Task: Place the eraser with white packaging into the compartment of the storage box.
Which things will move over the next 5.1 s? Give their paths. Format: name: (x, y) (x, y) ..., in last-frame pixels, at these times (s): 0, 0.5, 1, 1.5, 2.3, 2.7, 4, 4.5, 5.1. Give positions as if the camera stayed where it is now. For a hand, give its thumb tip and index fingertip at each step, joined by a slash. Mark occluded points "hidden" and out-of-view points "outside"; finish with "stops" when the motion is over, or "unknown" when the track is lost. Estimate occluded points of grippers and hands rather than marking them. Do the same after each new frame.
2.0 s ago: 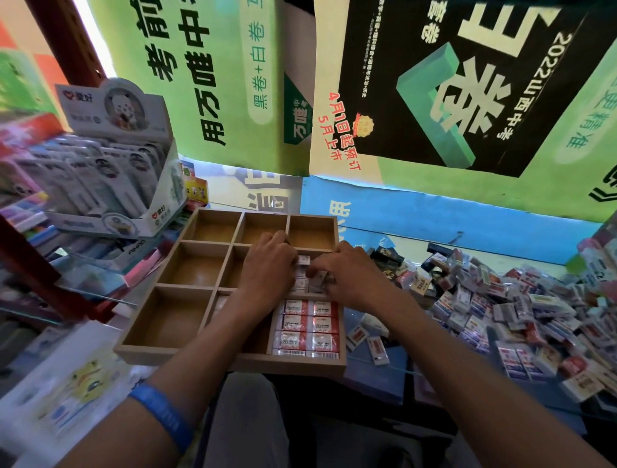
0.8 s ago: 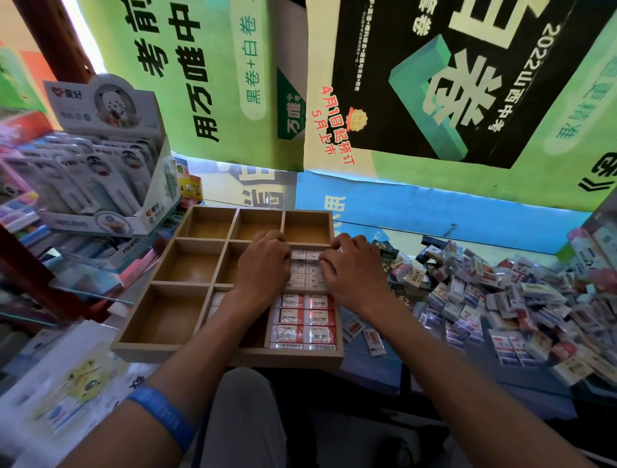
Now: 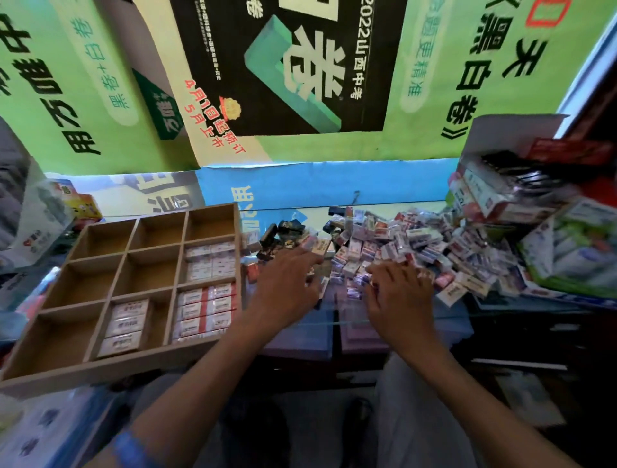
white-wrapped eraser: hidden hidden (346, 250) (328, 255) (318, 265) (295, 267) (197, 255) stops
left hand: (316, 275)/(320, 265) (363, 254)/(362, 252) (352, 257)/(345, 243) (337, 260)/(328, 243) (328, 265)/(319, 255) (301, 271)/(298, 254) (195, 262)/(196, 263) (194, 263)/(196, 261) (209, 258)/(206, 247)
right hand: (369, 284)/(370, 276) (396, 290)/(393, 276) (410, 257)/(417, 230) (383, 258)/(387, 229) (397, 279)/(397, 259) (361, 277)/(357, 261) (212, 257)/(214, 258) (220, 249)/(219, 254) (256, 258)/(245, 252)

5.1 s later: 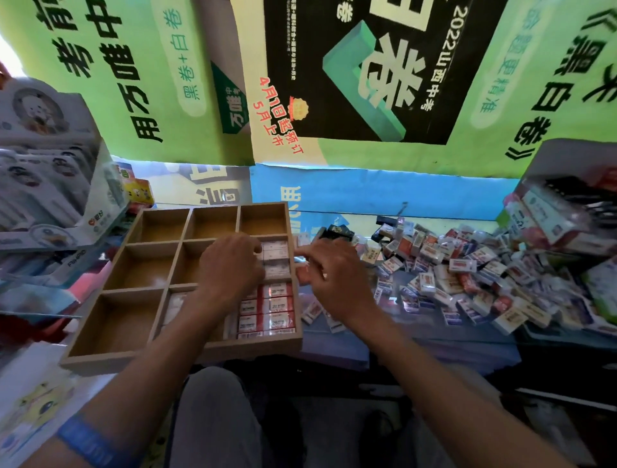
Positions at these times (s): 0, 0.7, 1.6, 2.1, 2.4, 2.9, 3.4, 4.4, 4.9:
bunch of blue-wrapped erasers: hidden hidden (403, 298) (400, 292) (397, 289) (368, 274) (258, 266) (178, 250) (169, 261)
blue-wrapped eraser: hidden hidden (425, 316) (424, 322) (420, 321) (392, 309) (332, 295) (227, 259) (225, 265)
left hand: (268, 256)/(264, 244) (379, 310)/(404, 312) (389, 295)/(392, 273) (390, 295)/(404, 265) (387, 299)/(400, 265) (381, 292)/(372, 256) (270, 283)/(255, 241) (195, 273)/(185, 238) (190, 276)/(179, 244)
right hand: (317, 262)/(305, 254) (453, 328)/(447, 315) (423, 325)/(432, 301) (424, 332)/(433, 311) (420, 331)/(429, 310) (386, 324)/(398, 298) (317, 316)/(317, 284) (209, 276)/(216, 252) (203, 272)/(214, 255)

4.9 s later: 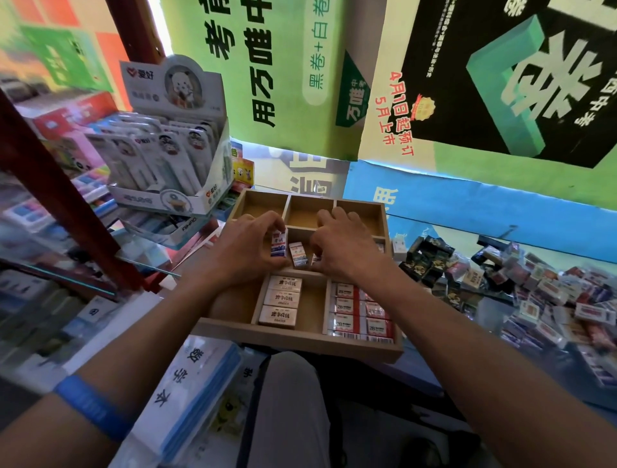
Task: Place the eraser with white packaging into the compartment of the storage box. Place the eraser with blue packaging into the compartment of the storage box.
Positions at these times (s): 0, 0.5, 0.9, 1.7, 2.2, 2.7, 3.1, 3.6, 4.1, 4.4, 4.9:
wooden compartment storage box: (296, 262) (296, 262) (296, 262) (317, 289) stops
bunch of blue-wrapped erasers: (278, 244) (278, 244) (278, 246) (300, 271) (323, 277) (304, 274) (311, 272) (300, 277) stops
blue-wrapped eraser: (316, 257) (313, 261) (320, 270) stops
blue-wrapped eraser: hidden hidden hidden hidden hidden hidden hidden hidden hidden (509, 352) (352, 274)
left hand: (290, 262)/(284, 229) (291, 261)/(283, 232) (293, 261)/(280, 232) (323, 292)/(307, 257) (339, 284)/(337, 265) (317, 286)/(318, 264) (340, 271)/(336, 260) (535, 364)/(535, 346) (517, 372)/(525, 347) (382, 297)/(390, 282) (277, 269)/(275, 237)
right hand: (302, 261)/(312, 245) (312, 253)/(305, 249) (282, 301)/(295, 301) (324, 375)/(332, 368) (326, 368)/(328, 364) (326, 366)/(328, 361) (398, 328)/(394, 323) (577, 373)/(564, 349) (515, 371)/(512, 349) (502, 352)/(512, 354) (346, 288)/(352, 290)

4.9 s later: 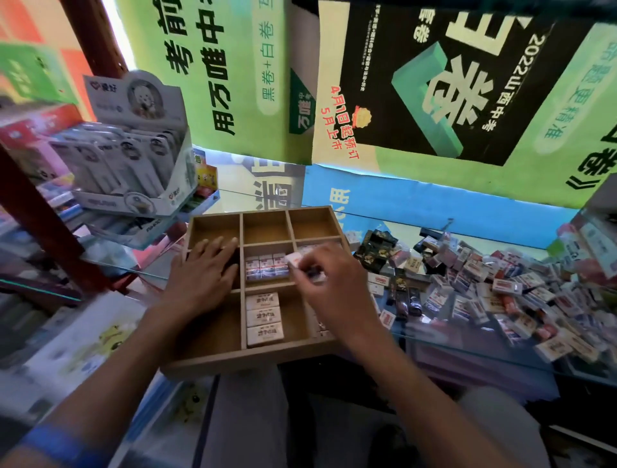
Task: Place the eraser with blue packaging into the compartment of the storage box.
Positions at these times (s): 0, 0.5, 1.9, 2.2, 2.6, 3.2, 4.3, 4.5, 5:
blue-wrapped eraser: (298, 260) (253, 262) stops
blue-wrapped eraser: hidden hidden (329, 263) (271, 259) (265, 261) stops
blue-wrapped eraser: hidden hidden hidden hidden hidden (455, 306) (277, 257) (278, 258) (281, 261)
right hand: (290, 270)/(295, 271) (250, 262)/(253, 272) (323, 266)/(333, 268) (262, 257)/(275, 255) (275, 262)/(276, 259) (448, 315)/(459, 315) (267, 262)/(273, 260) (267, 263)/(277, 268) (444, 293)/(455, 270)

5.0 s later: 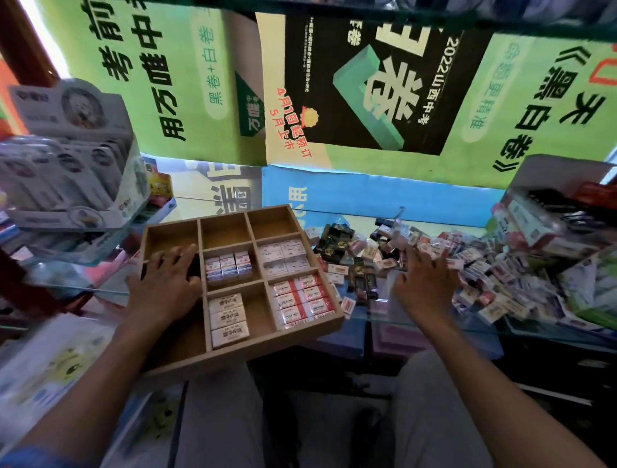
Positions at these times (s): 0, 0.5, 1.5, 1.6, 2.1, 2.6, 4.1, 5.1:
blue-wrapped eraser: hidden hidden (401, 275) (393, 277) (363, 256) (217, 262) stops
left hand: (196, 272)/(190, 239) (196, 272)/(190, 239) (194, 272)/(189, 239) (194, 272)/(189, 238) (199, 272)/(190, 239) (198, 271)/(189, 238) (208, 260)/(192, 242) (209, 262)/(192, 243)
right hand: (399, 275)/(407, 253) (389, 283)/(399, 265) (391, 274)/(400, 272) (388, 279)/(398, 269) (358, 262)/(365, 258) (204, 262)/(212, 259) (284, 253)/(283, 255) (446, 308)/(460, 294)

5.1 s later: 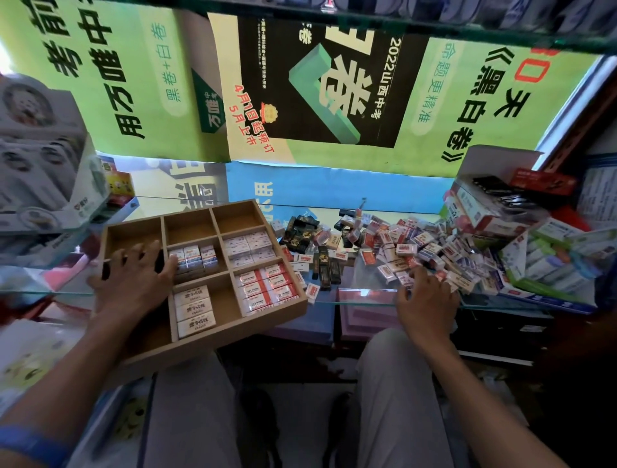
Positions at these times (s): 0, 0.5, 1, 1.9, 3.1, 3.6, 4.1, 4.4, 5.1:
blue-wrapped eraser pair: hidden hidden hidden (411, 219) (201, 244) (205, 248) (196, 268) (217, 240) (221, 236)
right hand: (403, 288)/(414, 274) (422, 246)/(438, 247) (423, 243)/(442, 241) (398, 225)/(411, 219) (197, 248)/(203, 234) (207, 256)/(206, 239) (197, 271)/(198, 258) (212, 247)/(219, 235) (221, 241)/(217, 235)

